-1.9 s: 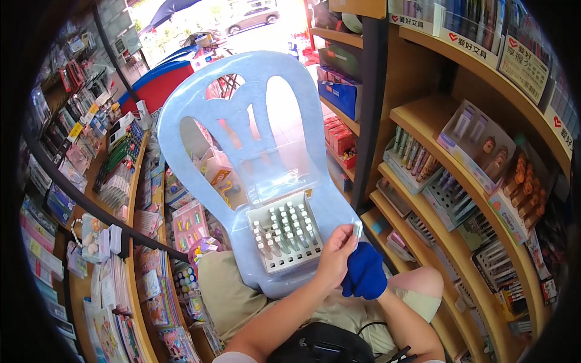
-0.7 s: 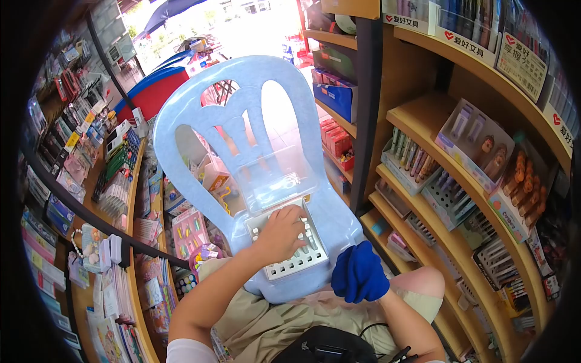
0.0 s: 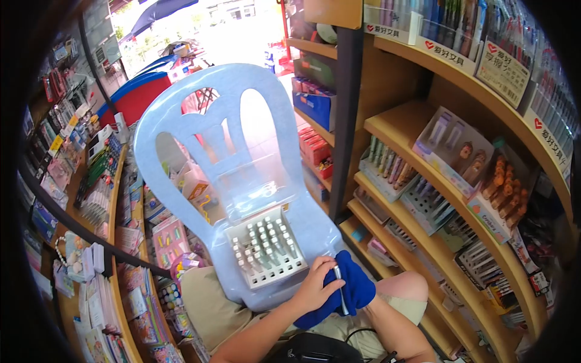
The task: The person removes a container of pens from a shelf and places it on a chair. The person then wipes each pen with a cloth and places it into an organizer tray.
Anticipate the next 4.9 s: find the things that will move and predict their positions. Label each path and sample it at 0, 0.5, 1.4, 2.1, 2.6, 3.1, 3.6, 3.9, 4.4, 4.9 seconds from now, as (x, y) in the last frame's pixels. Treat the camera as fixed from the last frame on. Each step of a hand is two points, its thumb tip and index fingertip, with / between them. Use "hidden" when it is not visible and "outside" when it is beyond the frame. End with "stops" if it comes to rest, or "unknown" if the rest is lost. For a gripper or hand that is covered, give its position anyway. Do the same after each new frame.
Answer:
blue cloth: (350, 287) (348, 288) (345, 288) (342, 285) (345, 280) (346, 284) (342, 284) (339, 293) (352, 280) (345, 281)
pale pen with white cap: (341, 291) (333, 281) (316, 259) (251, 206) hidden hidden hidden hidden hidden hidden
pale pen with white cap: hidden hidden hidden hidden hidden (335, 283) (327, 270) (307, 254) (331, 266) (274, 186)
left hand: (341, 282)/(335, 268) (339, 293)/(342, 276) (319, 249)/(308, 246) (259, 207)/(256, 203) (292, 247)/(291, 236) (333, 267)/(332, 259) (328, 253)/(326, 252) (298, 231)/(306, 232) (335, 267)/(336, 266) (280, 191)/(278, 185)
right hand: (338, 268)/(331, 265) (330, 286)/(325, 279) (327, 296)/(322, 285) (325, 293)/(321, 287) (330, 276)/(329, 273) (335, 270)/(327, 267) (329, 275)/(323, 272) (328, 282)/(323, 287) (335, 270)/(331, 263) (330, 268)/(327, 274)

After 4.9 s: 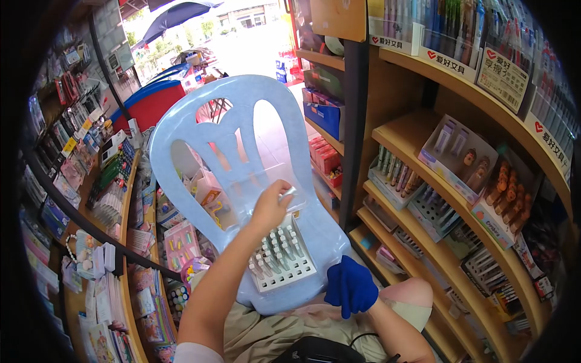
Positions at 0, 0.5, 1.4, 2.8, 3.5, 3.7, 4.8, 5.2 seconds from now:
blue cloth: (351, 286) (351, 284) (346, 275) (351, 283) (359, 283) (352, 283) (352, 281) (349, 277)
pale pen with white cap: hidden hidden (312, 263) (325, 259) (343, 276) (337, 239) hidden hidden
pale pen with white cap: hidden hidden hidden hidden hidden hidden (293, 235) (320, 253)
left hand: (290, 199)/(289, 192) (285, 211)/(284, 208) (309, 254)/(311, 244) (322, 256)/(326, 247) (343, 284)/(349, 272) (329, 247)/(336, 232) (292, 231)/(292, 222) (311, 239)/(311, 233)
right hand: (337, 274)/(334, 279) (343, 265)/(339, 276) (338, 272)/(328, 271) (330, 282)/(335, 275) (339, 275)/(342, 271) (351, 258)/(344, 273) (351, 254)/(343, 271) (345, 254)/(333, 257)

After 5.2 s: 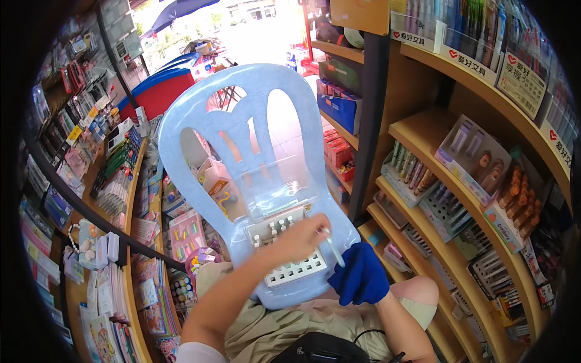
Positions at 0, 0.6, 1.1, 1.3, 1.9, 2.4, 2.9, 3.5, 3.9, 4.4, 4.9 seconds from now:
blue cloth: (360, 274) (350, 294) (363, 286) (372, 281) (371, 280) (371, 264) (358, 272) (354, 272) (361, 278) stops
pale pen with white cap: (334, 249) (340, 254) (346, 277) (358, 268) (352, 259) (281, 186) hidden hidden hidden hidden hidden
pale pen with white cap: hidden hidden hidden hidden hidden hidden hidden (301, 231) (351, 279) (363, 274) (347, 242)
left hand: (325, 234)/(325, 228) (344, 234)/(345, 233) (355, 255)/(356, 252) (362, 272)/(361, 257) (350, 267)/(351, 248) (279, 194)/(281, 180) (297, 222)/(296, 215) (290, 233)/(295, 221) (349, 262)/(350, 253) (362, 250)/(359, 249) (348, 238)/(352, 236)
right hand: (357, 250)/(345, 253) (342, 275)/(332, 280) (342, 279)/(347, 267) (351, 275)/(358, 264) (367, 260)/(356, 264) (350, 268)/(353, 269) (355, 262)/(352, 252) (347, 263)/(343, 255) (358, 249)/(341, 253) (361, 252)/(354, 259) (350, 272)/(349, 276)

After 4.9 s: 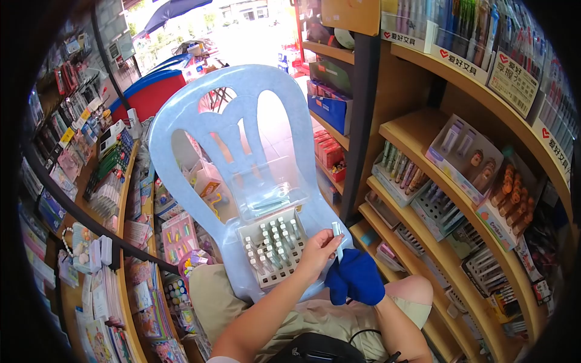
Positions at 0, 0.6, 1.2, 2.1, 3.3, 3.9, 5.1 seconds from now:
blue cloth: (355, 277) (359, 275) (366, 274) (361, 275) (360, 272) (353, 282) (361, 276)
pale pen with white cap: (339, 242) (327, 267) (346, 266) (287, 185) hidden hidden hidden
pale pen with white cap: hidden hidden hidden hidden (292, 208) (344, 265) hidden
left hand: (339, 238)/(343, 237) (327, 250)/(342, 246) (345, 268)/(348, 273) (287, 190)/(291, 181) (287, 197)/(284, 198) (337, 244)/(340, 242) (345, 265)/(347, 258)
right hand: (342, 273)/(341, 276) (350, 259)/(349, 267) (345, 269)/(351, 264) (346, 268)/(353, 271) (342, 266)/(351, 269) (352, 265)/(342, 277) (340, 271)/(345, 266)

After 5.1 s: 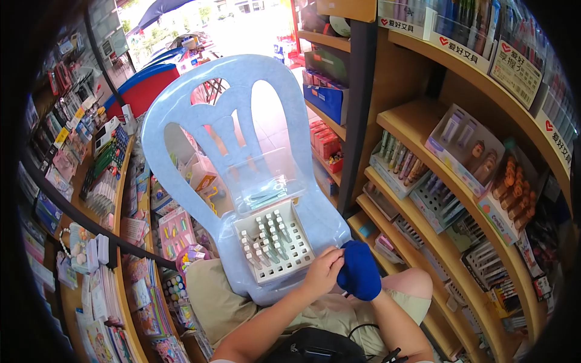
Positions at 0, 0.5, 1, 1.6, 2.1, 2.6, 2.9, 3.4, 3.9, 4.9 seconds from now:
pale pen with white cap: hidden (348, 254) (274, 194) hidden hidden hidden hidden hidden hidden hidden
pale pen with white cap: hidden hidden hidden hidden (284, 231) (339, 272) (341, 256) (332, 243) (344, 271) (273, 190)
left hand: (343, 259)/(345, 252) (345, 256)/(349, 250) (272, 197)/(274, 196) (283, 235)/(284, 226) (279, 228)/(279, 220) (336, 257)/(339, 250) (334, 237)/(340, 235) (330, 236)/(335, 232) (344, 276)/(342, 268) (274, 196)/(273, 192)
right hand: (338, 265)/(343, 260) (343, 262)/(347, 259) (344, 263)/(351, 264) (339, 271)/(348, 268) (354, 249)/(348, 261) (331, 255)/(334, 261) (348, 261)/(339, 273) (332, 275)/(336, 266) (342, 273)/(347, 265) (342, 274)/(341, 266)

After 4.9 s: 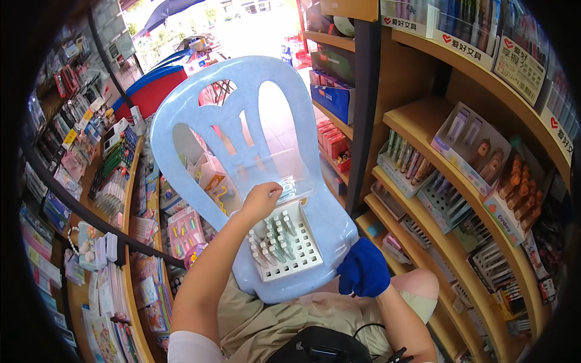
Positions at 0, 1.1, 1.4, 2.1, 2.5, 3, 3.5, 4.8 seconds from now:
blue cloth: (364, 268) (355, 272) (354, 278) (365, 269) (356, 278) (360, 272) (355, 271) (355, 277)
pale pen with white cap: hidden (342, 272) (341, 248) (349, 258) (348, 241) hidden hidden hidden
left hand: (281, 195)/(281, 191) (335, 263)/(336, 254) (339, 242)/(341, 238) (348, 265)/(345, 257) (346, 245)/(346, 234) (279, 196)/(280, 195) (282, 245)/(286, 237) (340, 255)/(341, 234)
right hand: (347, 273)/(347, 265) (334, 258)/(332, 253) (348, 258)/(342, 273) (342, 268)/(351, 256) (341, 279)/(341, 264) (342, 275)/(348, 259) (336, 272)/(342, 265) (350, 261)/(339, 266)

